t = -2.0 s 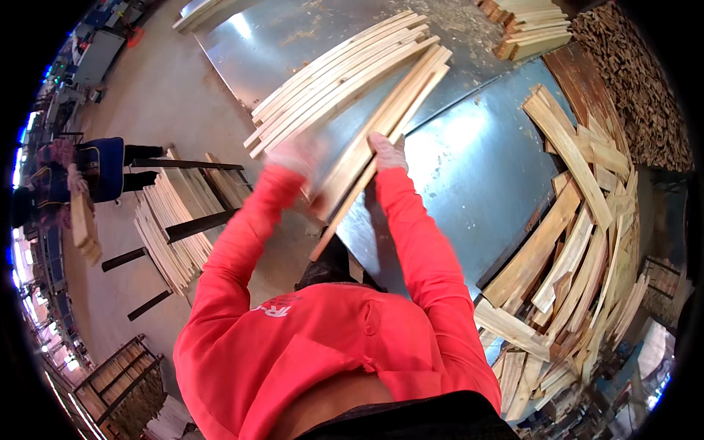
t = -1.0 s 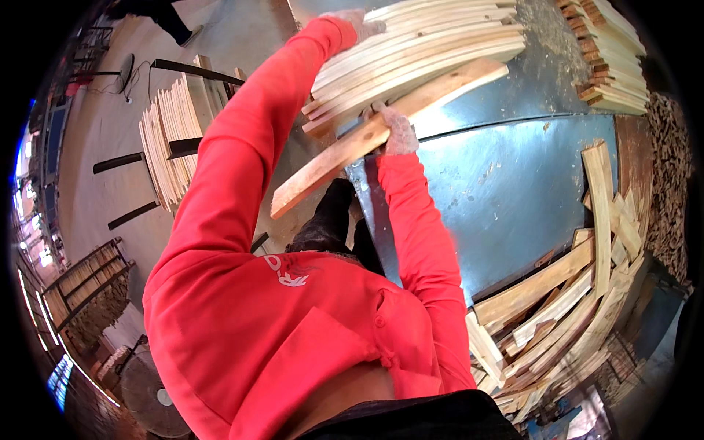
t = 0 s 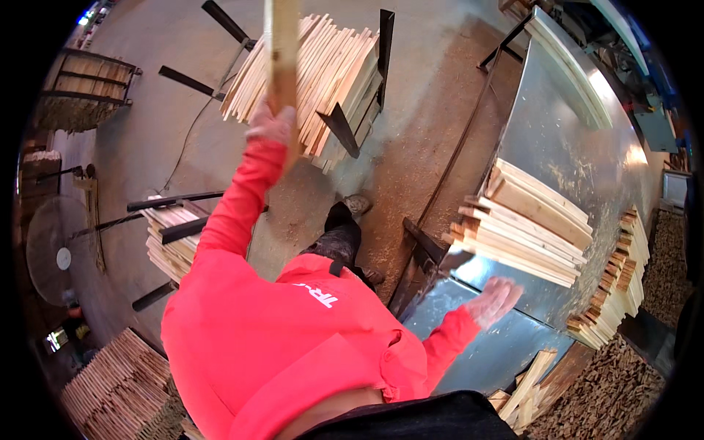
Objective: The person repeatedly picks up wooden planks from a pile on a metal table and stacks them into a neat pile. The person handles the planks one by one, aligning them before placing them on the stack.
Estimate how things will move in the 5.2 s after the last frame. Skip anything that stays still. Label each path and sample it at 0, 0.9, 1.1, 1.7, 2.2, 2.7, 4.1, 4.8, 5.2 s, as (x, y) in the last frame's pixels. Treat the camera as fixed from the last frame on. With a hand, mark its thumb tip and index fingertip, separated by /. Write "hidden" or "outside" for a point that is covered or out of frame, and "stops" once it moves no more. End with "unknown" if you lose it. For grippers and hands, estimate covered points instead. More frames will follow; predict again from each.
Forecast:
flat golden plank: hidden (530, 380) (530, 374) (486, 364) (467, 347) stops
pinkish tan plank: hidden (498, 429) (498, 429) (512, 438) (500, 375) (495, 379) (471, 380) (481, 349) (504, 347)
orange-brown plank: hidden (464, 385) (464, 385) (464, 385) (464, 385) (464, 385) (482, 391) (472, 314) (484, 322)
pale streaked plank: hidden (449, 434) (449, 434) (449, 434) (449, 434) (449, 434) (449, 434) (434, 419) (418, 400)
left hand: (300, 108)/(289, 94) (387, 258)/(390, 255) (444, 313)/(444, 310) (469, 365)/(473, 354) (466, 368)/(463, 365) (481, 368)/(476, 362) (451, 375)/(450, 371) (454, 342)/(456, 334) (466, 347)/(475, 331)
right hand: (506, 290)/(521, 285) (502, 377)/(514, 380) (510, 377)/(528, 384) (502, 407)/(499, 422) (457, 380)/(464, 380) (475, 393)/(481, 394) (468, 390)/(473, 404) (445, 376)/(446, 387) (428, 394)/(422, 411)

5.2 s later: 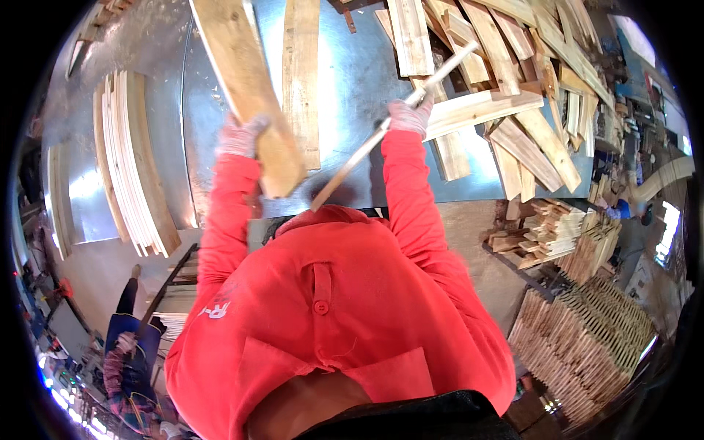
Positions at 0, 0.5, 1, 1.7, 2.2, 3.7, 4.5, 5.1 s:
pinkish tan plank: (225, 82) (227, 109) (223, 80) (231, 71) (245, 77) (206, 78) (210, 78) (215, 67)
orange-brown plank: (248, 93) (236, 106) (233, 77) (245, 65) (262, 70) (219, 72) (219, 70) (224, 59)
pale streaked plank: (391, 123) (312, 122) outside (438, 11) (358, 21) (257, 60) (234, 49) (239, 46)
light tan plank: hidden hidden hidden (384, 18) (290, 100) (235, 62) (228, 54) (230, 47)
pale pinkish plank: hidden hidden hidden hidden hidden outside (258, 51) (263, 57)
left hand: (266, 118)/(251, 111) (242, 132)/(220, 127) (242, 164)/(220, 154) (252, 140)/(242, 132) (267, 148)/(272, 132) (262, 158)/(207, 137) (236, 158)/(205, 146) (265, 145)/(208, 128)
right hand: (387, 101)/(428, 90) (316, 160)/(301, 141) (293, 52)/(306, 24) (358, 48)/(355, 41) (298, 81)/(333, 47) (254, 45)/(241, 37) (247, 82)/(236, 85) (383, 6)/outside

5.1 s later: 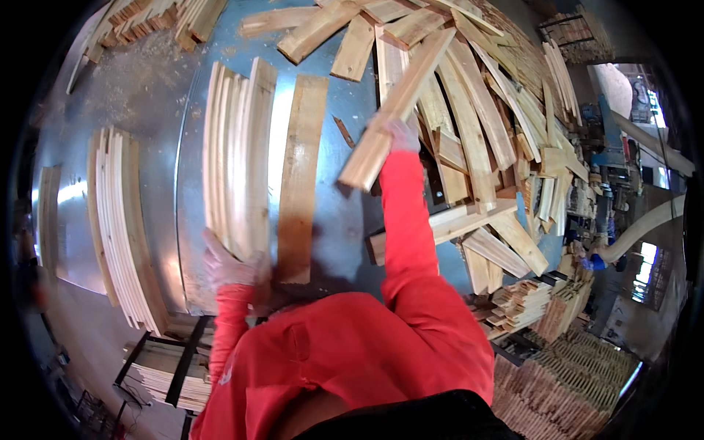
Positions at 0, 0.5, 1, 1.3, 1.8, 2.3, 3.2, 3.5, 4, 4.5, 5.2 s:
flat golden plank: (300, 176) (300, 176) (300, 176) (300, 176) (300, 176) (300, 176) (300, 176) (300, 176) (291, 190) (301, 197) (260, 194)
pinkish tan plank: (210, 165) (203, 168) (197, 171) (195, 173) (198, 177) (201, 217) hidden hidden hidden hidden hidden
orange-brown plank: (220, 165) (212, 167) (205, 168) (201, 169) (206, 174) hidden hidden hidden hidden hidden hidden
pale pinkish plank: (259, 170) (234, 175) (234, 175) (237, 168) (221, 176) hidden hidden hidden hidden hidden hidden
wide peach plank: (396, 108) (326, 155) outside hidden hidden hidden hidden hidden hidden hidden hidden
whitish plank: (391, 66) (391, 66) (391, 66) (391, 66) (391, 66) (391, 66) (391, 66) (391, 66) (391, 66) (379, 134) (272, 192)
left hand: (256, 255)/(203, 230) (216, 248)/(177, 239) (239, 250)/(206, 251) (232, 246)/(211, 248) (241, 257)/(198, 238) (180, 266)/(202, 235) (104, 262)/(92, 251) (103, 255)/(88, 248) (259, 239)/(289, 230) (317, 260)/(321, 242) (293, 249)/(293, 236)
right hand: (378, 122)/(392, 104) (342, 186)/(343, 152) outside (252, 142)/(283, 115) (214, 212)/(246, 173) (229, 216)/(226, 207) (141, 266)/(159, 235) (164, 250)/(182, 233) (315, 181)/(330, 159) (383, 210)/(409, 174) (330, 272)/(316, 245)

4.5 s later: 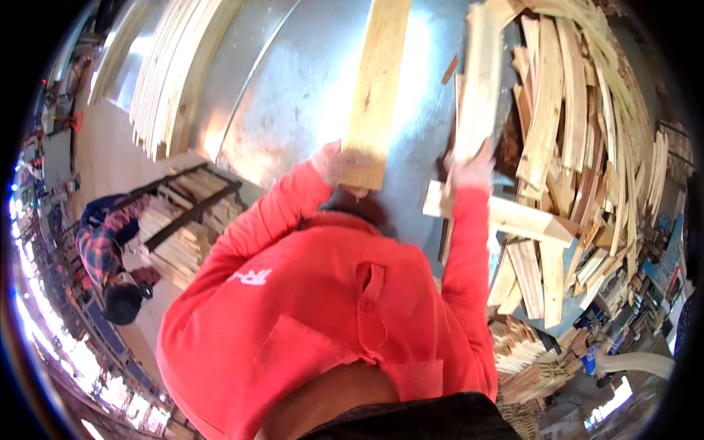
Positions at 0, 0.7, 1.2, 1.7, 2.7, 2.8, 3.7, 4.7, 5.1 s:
flat golden plank: (377, 88) (336, 82) (334, 74) (349, 70) (352, 63) (353, 60) (331, 70) (348, 64) (294, 78)
whitish plank: (479, 82) (350, 78) (350, 83) (362, 74) (364, 68) (365, 66) (338, 75) (351, 67) (295, 78)
cream striped plank: (512, 217) (512, 217) (480, 116) (374, 80) (372, 72) (374, 70) (347, 78) (361, 69) (307, 74)
knotty bark-edged plank: hidden (469, 198) (469, 198) (469, 198) (469, 198) (469, 198) (411, 104) (405, 82) (405, 82)
yellowish plank: hidden hidden hidden (517, 94) (529, 74) (526, 73) (435, 122) (378, 69) (336, 65)
left hand: (363, 159)/(375, 149) (343, 148)/(349, 139) (338, 154)/(335, 144) (352, 177)/(327, 138) (352, 167)/(315, 122) (351, 165)/(316, 121) (314, 155)/(288, 112) (333, 169)/(299, 122) (258, 131)/(290, 126)
right hand: (451, 157)/(492, 137) (369, 184)/(368, 149) (472, 127)/(467, 94) (408, 61)/(451, 52) (482, 117)/(525, 123) (482, 119)/(522, 125) (427, 133)/(409, 120) (350, 165)/(350, 143) (298, 103)/(313, 74)

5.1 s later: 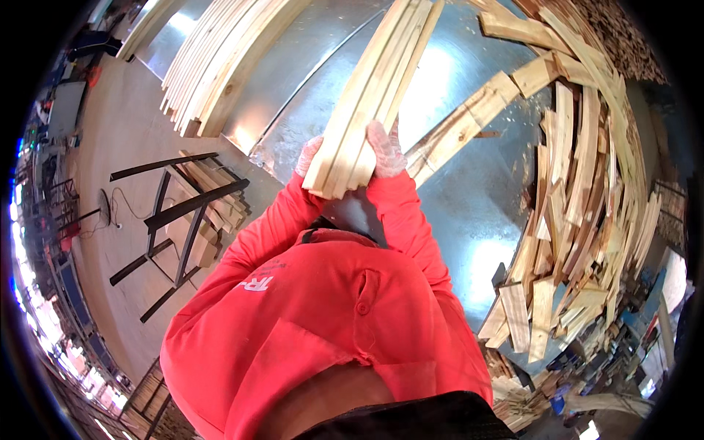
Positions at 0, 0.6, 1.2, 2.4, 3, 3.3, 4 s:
flat golden plank: (352, 93) (242, 46) hidden hidden hidden hidden hidden
whitish plank: (365, 97) (249, 49) hidden hidden hidden hidden hidden
cream striped plank: (377, 97) (257, 53) hidden hidden hidden hidden hidden
knotty bark-edged plank: (462, 126) (462, 126) (470, 83) hidden hidden hidden hidden
yellowish plank: (398, 93) (270, 61) (273, 55) stops
smooth yellow plank: hidden hidden hidden (564, 102) (455, 134) (456, 126) (442, 131)
wavy-grained plank: hidden hidden hidden hidden (570, 85) (556, 94) (462, 139)
tan plank with knot: hidden hidden hidden (530, 93) (530, 93) (530, 93) (510, 134)
left hand: (312, 137)/(346, 142) (236, 132)/(209, 104) (397, 172)/(392, 172) (459, 159)/(454, 117) (441, 174)/(438, 162) (440, 155)/(440, 154) (449, 148)/(441, 141)
right hand: (372, 124)/(380, 97) (290, 106)/(317, 91) (435, 125)/(482, 135) (501, 105)/(503, 107) (545, 122)/(572, 128) (537, 136)/(542, 138) (484, 172)/(516, 162)

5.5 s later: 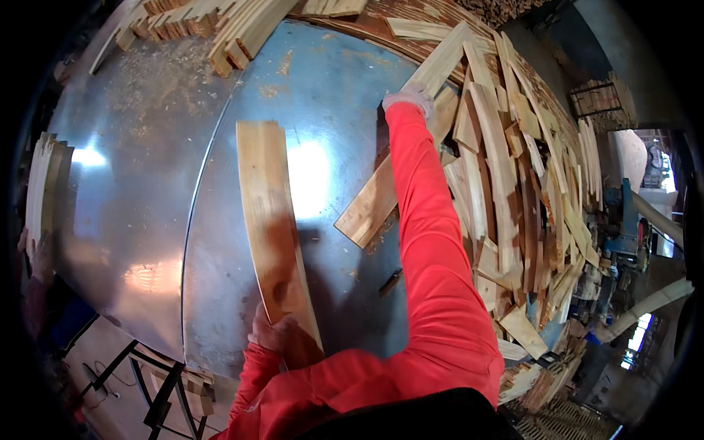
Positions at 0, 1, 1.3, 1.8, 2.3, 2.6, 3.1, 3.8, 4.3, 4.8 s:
smooth yellow plank: hidden (297, 254) (277, 276) (292, 220) (273, 237) (273, 245) (286, 227) (292, 318) (331, 414) (331, 414)
wavy-grained plank: hidden (306, 255) (288, 279) (302, 221) (282, 240) (283, 248) (297, 230) (303, 320) (341, 414) (341, 414)
tan plank with knot: (273, 231) (290, 208) (276, 235) (288, 219) (281, 227) (283, 232) (294, 228) (304, 308) (349, 412) (349, 412)
pale cream plank: (435, 68) (336, 266) (310, 285) (317, 227) (298, 245) (299, 252) (312, 235) (320, 320) (366, 426) (366, 426)
light brown plank: (380, 196) (399, 163) (355, 236) (295, 224) (291, 224) (292, 222) (289, 224) (286, 255) (296, 282) (296, 282)
wide pale plank: hidden hidden hidden (469, 113) (404, 124) (413, 54) hidden hidden hidden hidden
bunch of golden planks: hidden hidden hidden (544, 162) (544, 162) (544, 162) (497, 154) (465, 248) (437, 311) (386, 283)
curved golden plank: hidden hidden hidden hidden hidden hidden hidden (423, 254) (358, 186) (349, 175)
left hand: (290, 315)/(278, 299) (303, 289)/(257, 258) (277, 310)/(229, 274) (279, 324)/(235, 293) (280, 322)/(233, 291) (282, 319)/(235, 288) (278, 323)/(230, 292) (276, 332)/(229, 304) (372, 308)/(356, 277) (337, 249)/(328, 222)
right hand: (395, 97)/(424, 91) (359, 192)/(396, 177) (347, 296)/(336, 268) (445, 120)/(480, 120) (380, 196)/(416, 167) (386, 88)/(435, 64) (461, 122)/(470, 122) (422, 306)/(459, 286) (436, 342)/(443, 312) (370, 330)/(399, 299)

